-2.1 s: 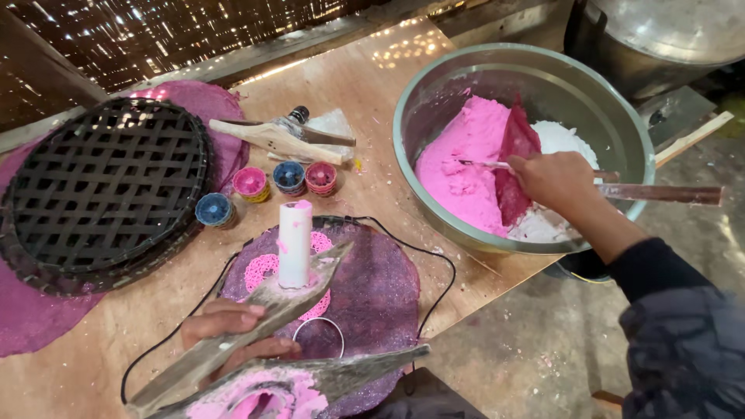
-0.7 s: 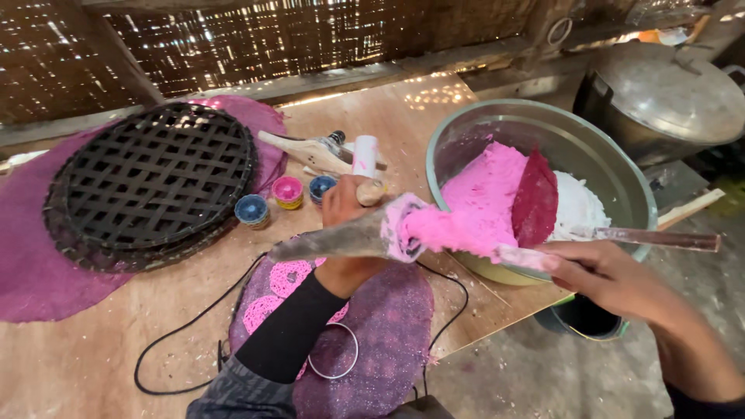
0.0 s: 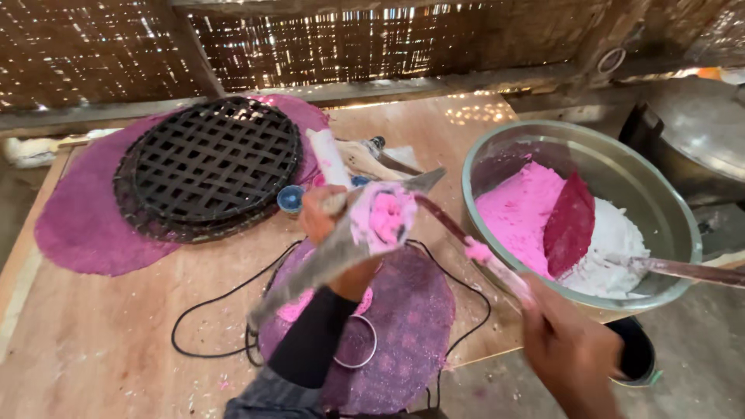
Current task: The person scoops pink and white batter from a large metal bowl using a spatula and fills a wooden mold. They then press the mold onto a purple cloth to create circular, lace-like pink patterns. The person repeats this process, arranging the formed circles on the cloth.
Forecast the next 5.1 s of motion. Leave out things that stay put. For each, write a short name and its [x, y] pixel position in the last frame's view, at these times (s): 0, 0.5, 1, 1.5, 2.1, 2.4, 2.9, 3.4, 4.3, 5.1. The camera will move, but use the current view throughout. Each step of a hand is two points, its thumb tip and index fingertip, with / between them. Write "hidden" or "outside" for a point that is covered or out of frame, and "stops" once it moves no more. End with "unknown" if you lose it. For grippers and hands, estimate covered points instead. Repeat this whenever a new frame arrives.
long narrow spatula with wooden handle: [495, 268] [525, 248] [545, 256] stops
press barrel with dark wooden handles: [378, 221] [297, 210] [301, 259] [355, 305] [348, 317] [339, 327] [336, 345] [343, 348] [324, 351] [263, 351]
white plunger with pale wooden handle: [334, 180] [320, 164] [390, 331] [456, 293] [389, 293] [371, 299] [362, 319] [367, 323] [358, 331] [279, 306]
left hand: [388, 195]/[354, 192] [290, 190]/[326, 175] [325, 297]/[331, 280] [387, 326]/[373, 300] [382, 331]/[355, 304] [181, 294]/[258, 232] [224, 294]/[246, 311] [239, 302]/[253, 320] [227, 311]/[241, 333] [315, 332]/[291, 309]
right hand: [518, 303]/[519, 282] [554, 284]/[557, 268] [443, 311]/[448, 302] [448, 323]/[461, 261] [433, 327]/[397, 332] [441, 319]/[423, 341] [414, 323]/[420, 341] [408, 327]/[425, 348] [399, 340]/[430, 346] [388, 358]/[374, 331]

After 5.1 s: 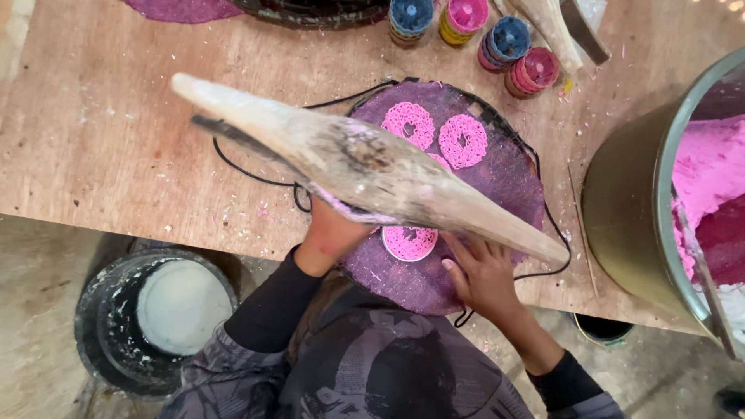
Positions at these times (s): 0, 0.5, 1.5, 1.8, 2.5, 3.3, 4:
press barrel with dark wooden handles: [332, 200] [332, 201] [326, 209] [320, 227] [390, 273] [552, 116] [543, 219]
white plunger with pale wooden handle: [367, 161] [362, 162] [343, 165] [326, 183] [434, 260] [583, 122] [575, 235]
thin white ring mold: [410, 236] [410, 236] [408, 230] [417, 236] [367, 218] stops
left hand: [395, 210]/[378, 171] [389, 209]/[373, 172] [381, 204]/[361, 169] [364, 213]/[345, 188] [422, 281]/[410, 231] [363, 274]/[363, 285] [335, 155]/[326, 153]
right hand: [445, 264]/[445, 233] [436, 265]/[433, 238] [410, 261]/[409, 204] [419, 266]/[420, 207] [491, 286]/[490, 242] [533, 174]/[532, 169] [508, 261]/[521, 258]

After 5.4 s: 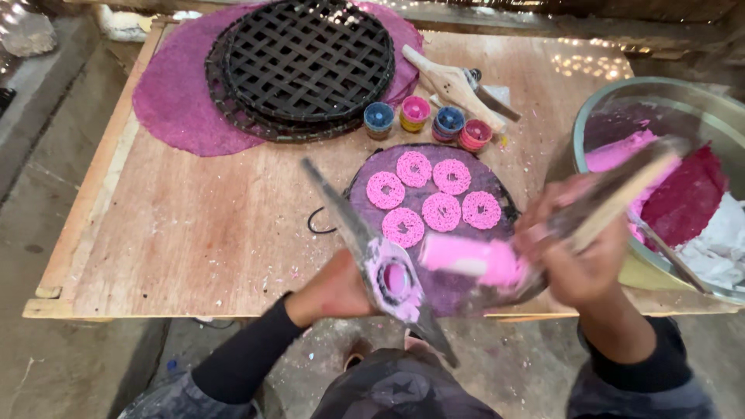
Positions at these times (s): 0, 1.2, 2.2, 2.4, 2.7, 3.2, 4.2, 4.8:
long narrow spatula with wooden handle: [654, 240] [670, 220] [715, 214] [702, 215] outside [677, 199] [701, 292] outside
press barrel with dark wooden handles: [393, 279] [458, 229] [507, 111] [499, 109] [392, 120] [409, 227] [535, 193] [620, 150]
white plunger with pale wooden handle: [536, 254] [534, 174] [574, 204] [567, 207] [515, 151] [453, 150] [522, 143] [602, 102]
left hand: [404, 317]/[404, 275] [491, 215]/[477, 185] [511, 126]/[515, 111] [514, 127]/[521, 117] [421, 133]/[426, 118] [424, 196]/[411, 173] [541, 172]/[522, 155] [636, 159]/[635, 134]
right hand: [544, 227]/[570, 199] [684, 226]/[685, 226] outside/[744, 198] [741, 221]/[735, 200] outside [681, 201]/[684, 204] [726, 306]/[715, 302] outside

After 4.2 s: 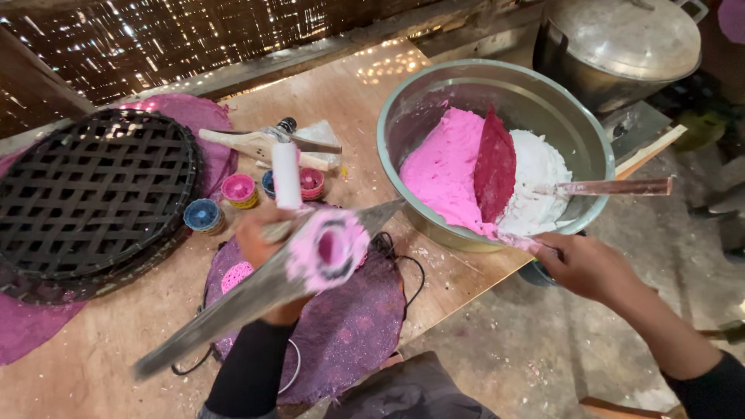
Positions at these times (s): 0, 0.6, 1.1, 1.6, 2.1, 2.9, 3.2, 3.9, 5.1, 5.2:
long narrow spatula with wooden handle: [524, 243] [511, 184] [454, 193] [406, 245] [369, 276] [441, 222] [487, 195] stops
press barrel with dark wooden handles: [326, 249] [355, 191] [290, 214] [266, 250] [261, 241] [198, 248] [90, 330] [212, 385] [250, 380] [249, 382]
white plunger with pale wooden handle: [286, 209] [312, 157] [230, 185] [205, 221] [191, 233] [164, 209] [272, 334] [334, 292] [263, 330] [261, 338]
left hand: [320, 228]/[296, 219] [373, 192]/[357, 172] [314, 221]/[282, 198] [284, 251]/[250, 218] [267, 229]/[224, 234] [231, 240]/[196, 222] [143, 321]/[169, 304] [244, 383]/[207, 362] outside/[95, 331] outside/[105, 366]
right hand: [539, 252]/[536, 248] [542, 214]/[531, 198] [473, 223]/[474, 205] [416, 281]/[406, 254] [381, 308]/[371, 280] [453, 265]/[445, 278] [448, 201]/[442, 211] [329, 320]/[317, 281] [342, 304]/[351, 331] [333, 311]/[351, 342]

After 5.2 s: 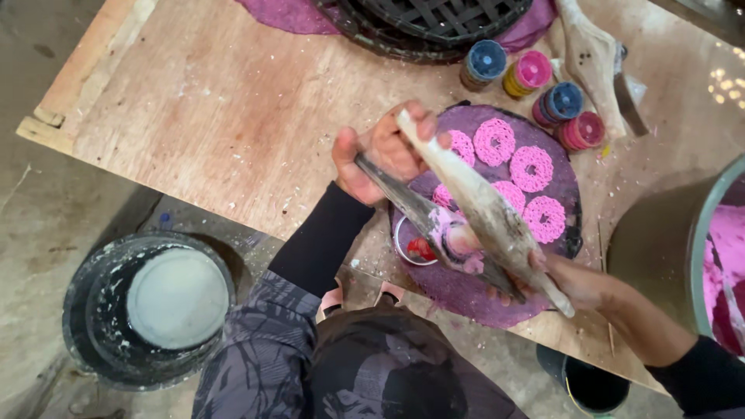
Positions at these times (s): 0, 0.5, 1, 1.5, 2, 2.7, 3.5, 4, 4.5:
press barrel with dark wooden handles: [448, 236] [421, 237] [434, 234] [412, 233] [446, 224] [391, 199] [538, 242] [485, 246] [495, 258]
white plunger with pale wooden handle: [495, 219] [464, 227] [471, 224] [447, 224] [487, 221] [418, 168] [589, 240] [520, 242] [522, 248]
thin white ring mold: [418, 240] [418, 240] [418, 240] [418, 240] [418, 240] [449, 236] [479, 250] stops
left hand: [338, 127]/[413, 119] [341, 121]/[358, 149] [362, 128]/[368, 155] [331, 121]/[341, 150] [440, 252]/[460, 183] [431, 216]/[421, 176] [502, 222]/[561, 149] [435, 127]/[437, 161] [441, 151]/[433, 179]
right hand: [535, 254]/[498, 281] [491, 258]/[497, 258] [500, 256]/[519, 271] [471, 254]/[490, 278] [522, 256]/[499, 269] [454, 265]/[460, 209] [582, 311]/[558, 279] [535, 266]/[524, 277] [540, 268]/[545, 294]

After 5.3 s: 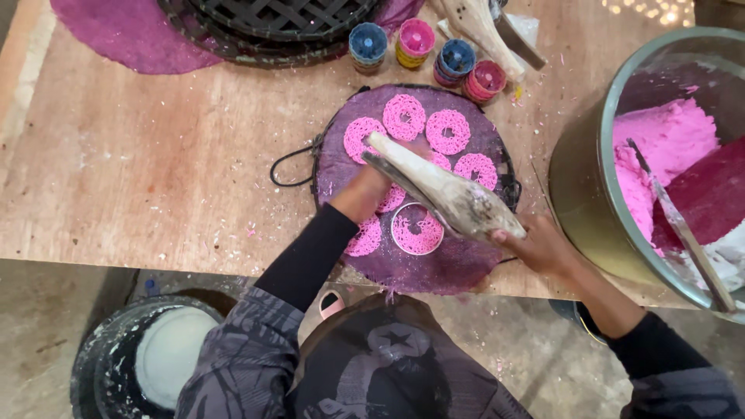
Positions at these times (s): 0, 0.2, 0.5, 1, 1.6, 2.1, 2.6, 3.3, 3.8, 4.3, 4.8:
long narrow spatula with wooden handle: [678, 223] [678, 223] [678, 223] [678, 223] [678, 223] [678, 223] [678, 223] [688, 235] [695, 178] [683, 213] [737, 287]
press barrel with dark wooden handles: [433, 212] [432, 212] [431, 220] [452, 191] [404, 195] [441, 255] [456, 291] [408, 295] [451, 283] [499, 258] [607, 180]
white plunger with pale wooden handle: [475, 207] [472, 211] [467, 216] [492, 200] [454, 236] [544, 281] [684, 235] [461, 166] [465, 168] [546, 141] [595, 95]
left hand: [398, 146]/[425, 156] [437, 198]/[435, 194] [435, 205]/[437, 192] [422, 213]/[427, 207] [472, 254]/[482, 213] [430, 273]/[434, 256] [476, 333]/[493, 293] [411, 239]/[392, 192] [429, 241]/[435, 218] [513, 228]/[514, 164] [616, 160]/[615, 138]
right hand: [492, 234]/[499, 231] [493, 241]/[492, 233] [487, 245]/[485, 237] [510, 233]/[507, 220] [523, 222]/[547, 174] [522, 248]/[552, 208] outside [690, 247]/[715, 245] [702, 186]/[701, 181] [691, 212]/[683, 210] outside

